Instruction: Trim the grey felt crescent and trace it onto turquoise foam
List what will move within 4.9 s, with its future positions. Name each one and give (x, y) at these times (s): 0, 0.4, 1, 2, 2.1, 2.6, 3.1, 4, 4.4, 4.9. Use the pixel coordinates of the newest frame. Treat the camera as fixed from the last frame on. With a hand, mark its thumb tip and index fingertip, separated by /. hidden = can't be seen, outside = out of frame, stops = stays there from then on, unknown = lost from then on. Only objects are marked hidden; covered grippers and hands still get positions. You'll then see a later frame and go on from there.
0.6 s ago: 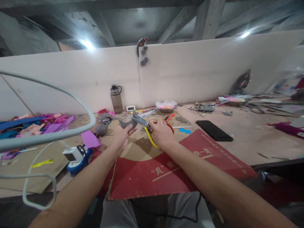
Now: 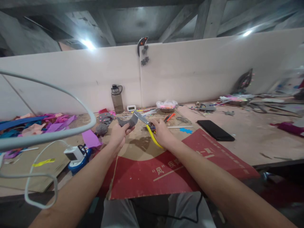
grey felt crescent: (131, 122) (129, 122) (127, 121) (118, 121) (118, 122) (118, 121) (120, 122) (122, 121) (122, 122) (124, 123)
scissors with yellow and red handles: (150, 126) (150, 129) (150, 128) (149, 129) (148, 130) (147, 134) (146, 135) (147, 130) (147, 131) (149, 128)
left hand: (131, 123)/(128, 120) (133, 124)/(130, 121) (128, 122)/(127, 121) (117, 117)/(116, 110) (117, 117)/(116, 109) (117, 118)/(116, 108) (119, 118)/(119, 110) (124, 120)/(124, 114) (123, 120)/(124, 115) (124, 120)/(125, 116)
right hand: (151, 130)/(149, 124) (152, 131)/(150, 127) (152, 131)/(151, 126) (147, 134)/(147, 130) (146, 135)/(145, 130) (144, 139)/(144, 133) (146, 139)/(144, 136) (149, 133)/(148, 129) (150, 132)/(147, 129) (153, 131)/(149, 128)

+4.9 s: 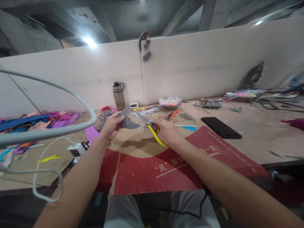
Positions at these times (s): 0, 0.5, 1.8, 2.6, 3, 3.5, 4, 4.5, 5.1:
grey felt crescent: (126, 120) (126, 120) (127, 123) (130, 123) (130, 122) (136, 128) (141, 130) (129, 121) (127, 121)
scissors with yellow and red handles: (152, 125) (152, 124) (152, 125) (151, 126) (153, 123) (157, 116) (154, 119) (170, 113) (151, 125)
left hand: (126, 117)/(127, 113) (125, 118)/(126, 113) (131, 118)/(131, 118) (133, 119)/(133, 118) (133, 120)/(133, 119) (139, 129)/(139, 129) (145, 132)/(144, 133) (133, 121)/(131, 122) (133, 122)/(132, 121)
right hand: (155, 128)/(151, 125) (155, 128)/(150, 122) (155, 128)/(152, 123) (156, 127)/(153, 126) (155, 128)/(150, 122) (150, 123)/(150, 115) (148, 127)/(148, 120) (160, 114)/(161, 111) (153, 128)/(150, 120)

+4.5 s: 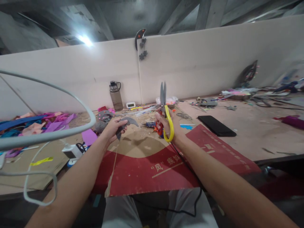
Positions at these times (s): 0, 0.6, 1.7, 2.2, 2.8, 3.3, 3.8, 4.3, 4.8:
scissors with yellow and red handles: (165, 113) (148, 124) (148, 125) (149, 123) (148, 124) (147, 126) (148, 125) (147, 126) (148, 127)
left hand: (129, 121)/(127, 122) (129, 122)/(128, 121) (131, 122)/(129, 123) (127, 122)/(128, 119) (127, 121)/(127, 116) (127, 121)/(127, 115) (125, 119)/(123, 116) stops
right hand: (156, 113)/(157, 111) (149, 128)/(146, 120) (149, 127)/(147, 120) (150, 126)/(148, 120) (150, 126)/(148, 122) (151, 127)/(149, 125) (152, 126)/(150, 123) (150, 128)/(150, 126) (152, 128)/(150, 127)

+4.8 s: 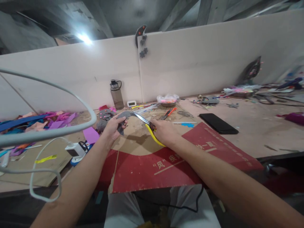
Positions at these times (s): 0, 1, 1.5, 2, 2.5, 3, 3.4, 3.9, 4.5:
grey felt crescent: (123, 117) (125, 116) (125, 116) (126, 116) (127, 115) (128, 120) (130, 123) (131, 126) (130, 120)
scissors with yellow and red handles: (150, 125) (151, 121) (151, 121) (151, 121) (151, 120) (155, 117) (148, 124) stops
left hand: (127, 118)/(125, 115) (129, 117)/(127, 116) (130, 118)/(129, 115) (131, 118)/(130, 114) (130, 118)/(129, 115) (127, 119)/(132, 115) (131, 119)/(129, 118) (133, 120)/(132, 119) (132, 121)/(130, 117)
right hand: (154, 126)/(152, 125) (152, 125)/(149, 118) (152, 125)/(150, 117) (153, 124)/(150, 118) (154, 124)/(151, 118) (150, 119)/(151, 114) (149, 127)/(147, 120) (149, 131)/(148, 124) (149, 128)/(146, 121)

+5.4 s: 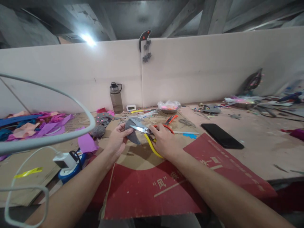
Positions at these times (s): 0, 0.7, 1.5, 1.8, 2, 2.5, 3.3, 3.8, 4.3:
left hand: (134, 129)/(130, 124) (134, 130)/(130, 124) (133, 129)/(130, 123) (132, 128)/(129, 124) (130, 127)/(129, 122) (134, 130)/(132, 120) (130, 128)/(129, 120) (128, 127)/(127, 121) (127, 126)/(126, 119)

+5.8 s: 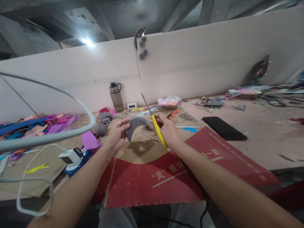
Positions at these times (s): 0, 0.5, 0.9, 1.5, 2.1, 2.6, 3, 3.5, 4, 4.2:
grey felt crescent: (135, 123) (137, 130) (136, 125) (145, 130) (130, 119) (124, 117) (124, 116) (124, 117) (122, 116) (121, 116)
scissors with yellow and red handles: (153, 118) (153, 120) (157, 123) (162, 118) (151, 121) (146, 133) stops
left hand: (131, 125)/(129, 120) (139, 129)/(139, 128) (136, 132)/(133, 132) (137, 127)/(139, 125) (129, 122)/(125, 125) (121, 119)/(120, 122) stops
right hand: (149, 123)/(150, 118) (145, 127)/(146, 120) (150, 117)/(148, 121) (150, 123)/(157, 120) (149, 128)/(147, 117) (147, 136)/(145, 129) stops

